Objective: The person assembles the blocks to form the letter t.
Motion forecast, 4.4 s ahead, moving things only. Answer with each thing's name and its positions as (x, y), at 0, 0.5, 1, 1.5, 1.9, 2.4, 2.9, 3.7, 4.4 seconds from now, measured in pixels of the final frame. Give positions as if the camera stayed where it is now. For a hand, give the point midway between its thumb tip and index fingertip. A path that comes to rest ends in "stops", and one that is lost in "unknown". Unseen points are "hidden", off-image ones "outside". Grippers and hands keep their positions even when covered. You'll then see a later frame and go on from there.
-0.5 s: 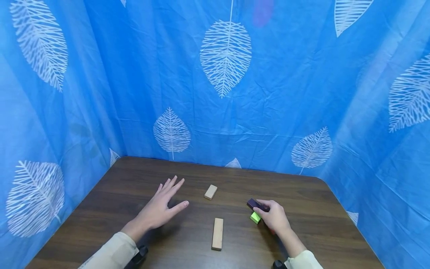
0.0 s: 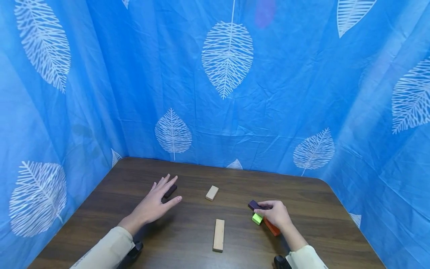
dark purple block: (170, 191) (170, 191) (170, 191) (169, 190) (169, 189) (169, 189) (171, 188) (195, 198) (214, 214)
left hand: (180, 188) (174, 188) (174, 189) (173, 188) (171, 190) (170, 191) (172, 190) (196, 199) (214, 213)

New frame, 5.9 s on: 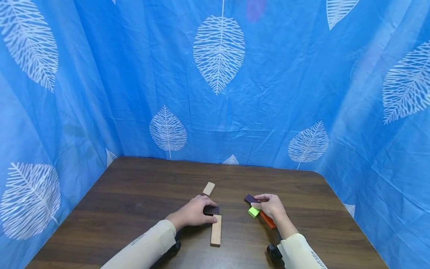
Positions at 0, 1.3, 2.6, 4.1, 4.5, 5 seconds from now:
dark purple block: (252, 200) (252, 199) (235, 205) (225, 212) stops
left hand: (218, 215) (218, 216) (218, 216) (219, 217) (219, 215) (212, 191)
right hand: (255, 203) (254, 202) (235, 207) (221, 218) stops

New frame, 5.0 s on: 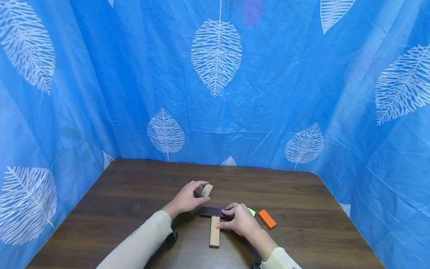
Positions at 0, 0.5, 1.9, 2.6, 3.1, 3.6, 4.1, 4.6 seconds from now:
short light wooden block: (207, 191) (207, 190) (216, 196) (217, 201) stops
left hand: (210, 193) (209, 188) (218, 194) (219, 201) (219, 202) (220, 207) stops

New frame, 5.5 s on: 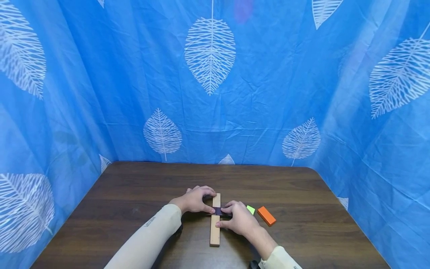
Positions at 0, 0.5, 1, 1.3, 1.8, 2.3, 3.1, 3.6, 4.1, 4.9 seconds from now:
lime green cube: (251, 210) (251, 210) (251, 210) (251, 210) (251, 210) (249, 211) (245, 215) (236, 233) (225, 250) (215, 252)
right hand: (220, 219) (220, 218) (223, 214) (237, 208) (251, 213) (249, 213) (245, 219) (234, 239) (224, 259) (214, 261)

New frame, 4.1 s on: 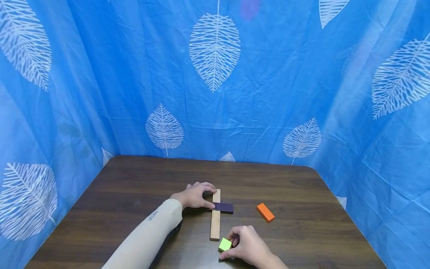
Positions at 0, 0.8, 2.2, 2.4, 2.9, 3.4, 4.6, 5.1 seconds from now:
lime green cube: (225, 245) (215, 246) stops
orange block: (265, 212) (265, 212) (265, 212) (265, 212) (265, 212) (263, 211) (253, 223) (241, 237)
right hand: (224, 253) (214, 255) (238, 218) (247, 213) (266, 214) (266, 215) (255, 226) (243, 240)

